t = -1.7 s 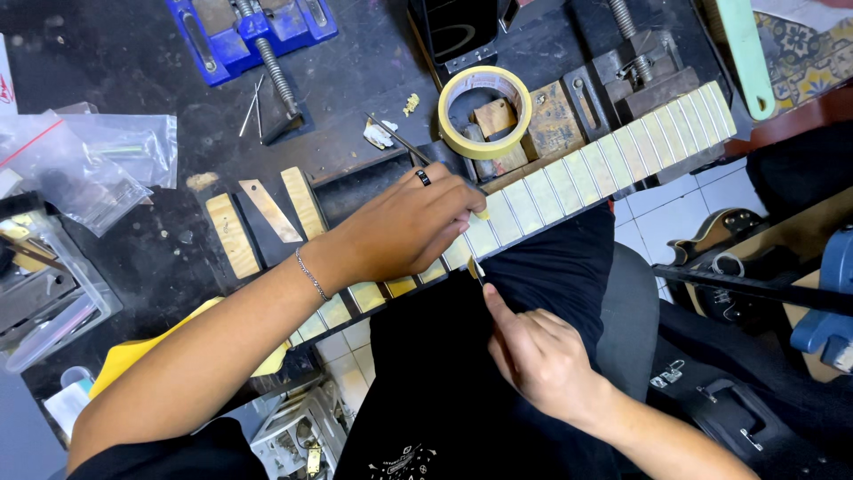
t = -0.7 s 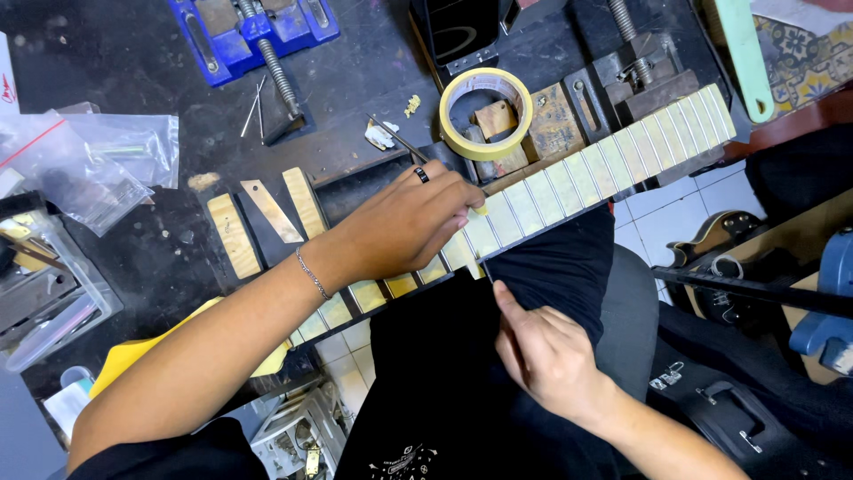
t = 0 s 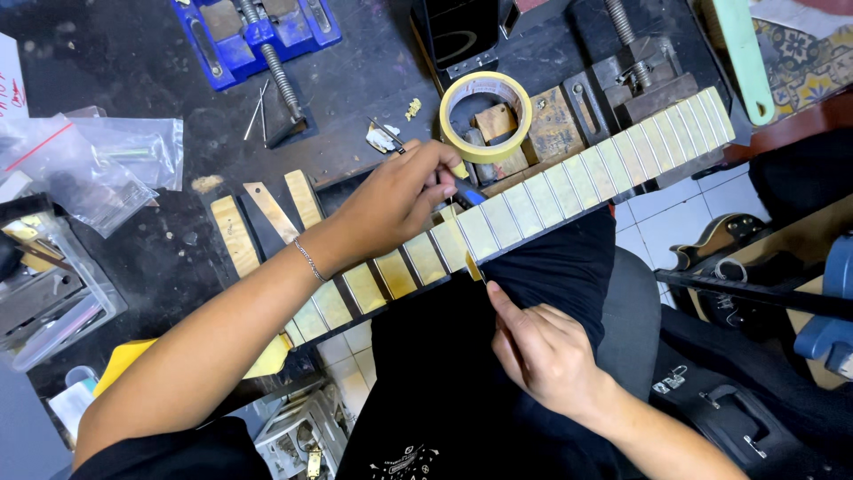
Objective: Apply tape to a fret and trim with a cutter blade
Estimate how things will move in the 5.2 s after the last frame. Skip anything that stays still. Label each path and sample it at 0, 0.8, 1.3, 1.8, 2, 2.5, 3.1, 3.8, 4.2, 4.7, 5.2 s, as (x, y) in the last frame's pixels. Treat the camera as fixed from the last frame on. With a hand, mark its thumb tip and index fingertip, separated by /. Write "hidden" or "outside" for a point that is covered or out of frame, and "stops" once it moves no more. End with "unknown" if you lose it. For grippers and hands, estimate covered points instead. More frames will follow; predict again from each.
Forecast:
steel cutter blade: (478, 269) (511, 296) (564, 250) (563, 231) stops
narrow masking tape strip: (460, 245) (463, 247) (463, 247) (463, 247) (463, 247) (463, 247) (468, 255) (473, 263) hidden hidden hidden
left hand: (449, 187)/(455, 179) (426, 150)/(419, 151) (448, 213)/(455, 182) (438, 208)/(459, 176) (436, 203)/(462, 170) (437, 182)/(453, 155) (465, 249)/(478, 183) (472, 269)/(480, 178) (482, 264)/(469, 170) (453, 214)/(436, 164) (390, 162)/(399, 165)
right hand: (498, 317)/(495, 288) (531, 335)/(532, 311) (571, 281)/(576, 253) (564, 242)/(576, 214) (560, 225)/(578, 190) (603, 241)/(620, 213) (473, 270)/(465, 283) (471, 265)/(458, 278) (474, 270)/(459, 277) (486, 282)/(478, 291) (487, 272)/(483, 281)

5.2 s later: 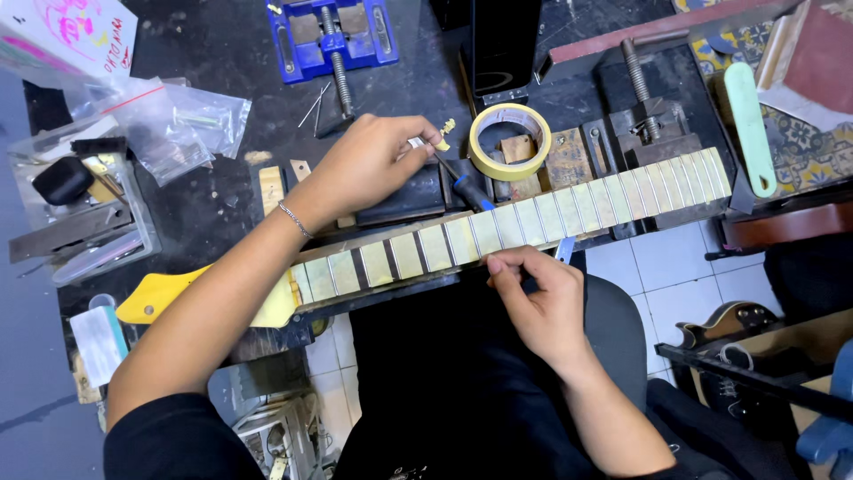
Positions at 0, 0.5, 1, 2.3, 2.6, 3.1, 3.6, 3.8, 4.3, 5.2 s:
gray padded chair: (617, 340) (617, 340) (617, 340) (617, 340) (574, 356) (508, 380) (450, 401) (429, 409) (440, 436) (437, 432)
left hand: (425, 152)/(432, 157) (497, 198)/(516, 178) (656, 223)/(711, 181) (546, 33)/(542, 22) (554, 26)/(546, 22) (531, 95)/(527, 79) (587, 267)/(591, 256) (489, 339)/(462, 318) (481, 390)/(451, 355) (496, 320)/(461, 316)
right hand: (492, 261)/(486, 268) (549, 238)/(550, 212) (681, 223)/(693, 197) (551, 62)/(538, 19) (550, 69)/(543, 19) (576, 91)/(554, 61) (607, 114)/(584, 107) (618, 101)/(594, 100) (567, 69)/(540, 76) (572, 111)/(552, 110)

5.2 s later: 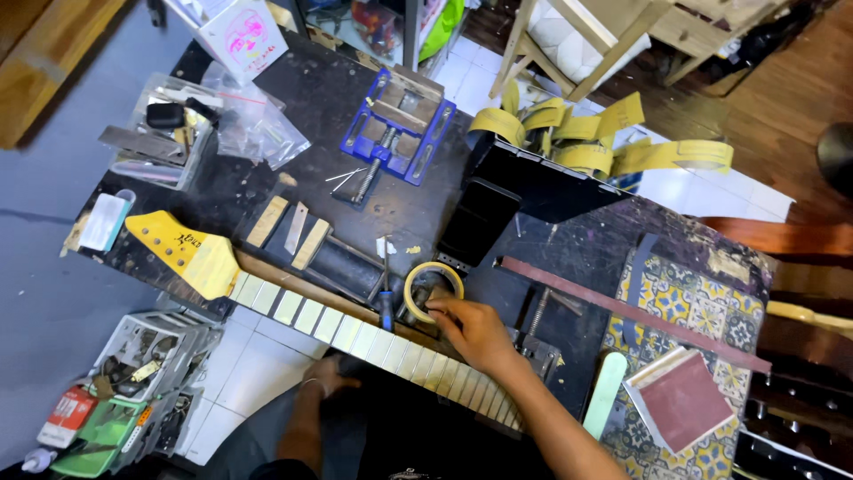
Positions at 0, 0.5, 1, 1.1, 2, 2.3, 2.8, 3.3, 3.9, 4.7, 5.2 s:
gray padded chair: (260, 433) (244, 458) (194, 462) (162, 444) (148, 417) (125, 398) outside (150, 308) stops
left hand: (361, 388)/(345, 365) (346, 374)/(323, 369) (302, 359)/(282, 357) (289, 344)/(269, 340) (300, 357)/(299, 345) (297, 340)/(290, 335) (297, 348)/(298, 344) (308, 343)/(333, 292) (330, 339)/(357, 295) (340, 312)/(350, 296) (337, 311)/(352, 294)
right hand: (434, 312)/(426, 303) (424, 304)/(413, 295) (435, 310)/(421, 299) (426, 313)/(414, 301) (390, 307)/(393, 297) (369, 310)/(364, 307) (396, 343)/(390, 336) (339, 341)/(355, 306) (337, 345)/(355, 312) stops

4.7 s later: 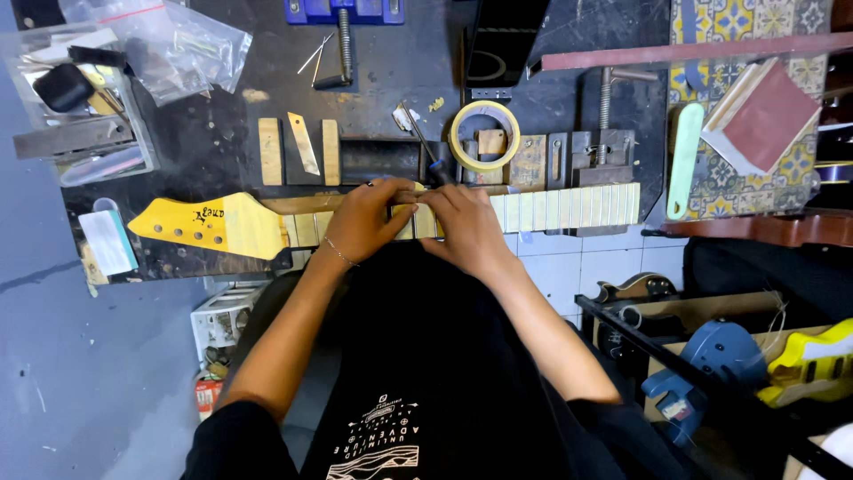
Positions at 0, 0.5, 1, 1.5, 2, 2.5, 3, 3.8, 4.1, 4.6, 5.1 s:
yellow masking tape roll: (484, 135) (484, 135) (484, 135) (489, 148) (390, 254) (364, 301) (420, 173) (404, 141) stops
left hand: (410, 210)/(413, 187) (406, 210)/(411, 186) (412, 221)/(417, 187) (399, 177)/(402, 167) (374, 253)/(377, 207) (333, 298)/(328, 281) (285, 223)/(289, 209) (325, 208)/(343, 180) (333, 214)/(350, 182) (332, 212)/(352, 185) (325, 201)/(335, 184)
right hand: (425, 243)/(421, 201) (425, 245)/(424, 204) (436, 203)/(432, 177) (470, 182)/(474, 174) (390, 304)/(388, 292) (363, 344)/(364, 328) (395, 214)/(404, 203) (368, 241)/(362, 228) (336, 258)/(335, 242) (340, 250)/(337, 245) (333, 252)/(333, 249)

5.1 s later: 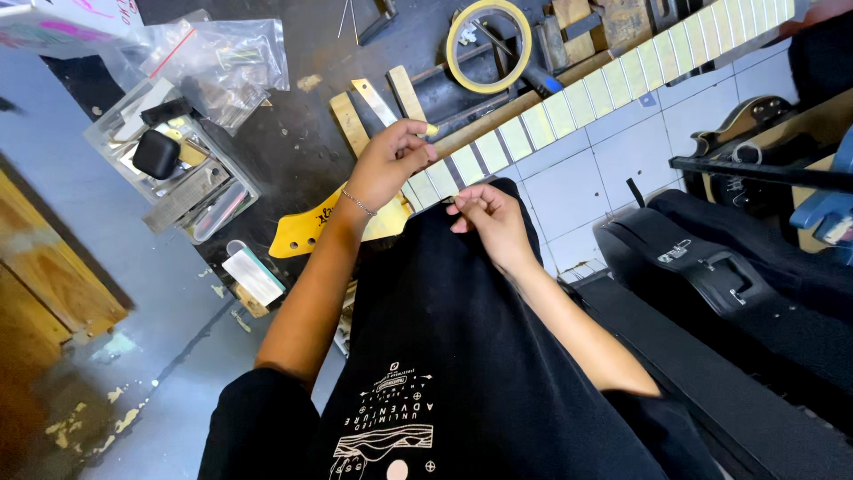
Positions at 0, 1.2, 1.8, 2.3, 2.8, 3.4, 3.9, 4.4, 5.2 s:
wide masking tape strip: (441, 180) (439, 179) (431, 160) (422, 151) (419, 148) (416, 145) (434, 155) (449, 179) (451, 177)
left hand: (431, 153)/(431, 132) (427, 153)/(425, 128) (424, 143)/(424, 128) (417, 136)/(426, 126) (405, 126)/(424, 130) (391, 101)/(420, 125) (429, 154)/(423, 124) (447, 152)/(436, 132) (448, 148)/(437, 130)
right hand: (459, 200)/(456, 198) (457, 194)/(450, 195) (441, 156)/(434, 159) (427, 134)/(421, 139) (408, 121)/(415, 137) (412, 120)/(410, 136) (452, 157)/(448, 164) (464, 192)/(460, 201) (465, 192)/(460, 199)

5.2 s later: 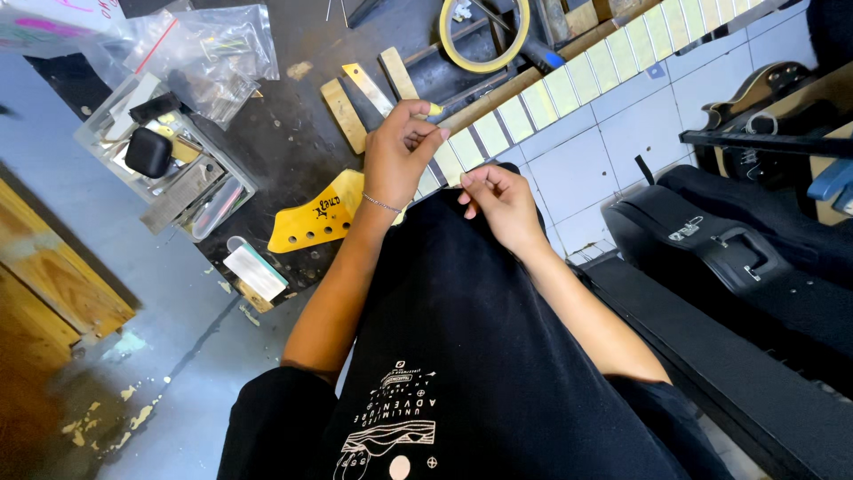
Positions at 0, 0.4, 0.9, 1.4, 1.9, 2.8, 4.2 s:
left hand: (445, 130)/(432, 112) (445, 131)/(432, 111) (445, 132)/(431, 113) (443, 130)/(429, 108) (445, 130)/(423, 106) (446, 156)/(431, 116) (459, 180)/(442, 124)

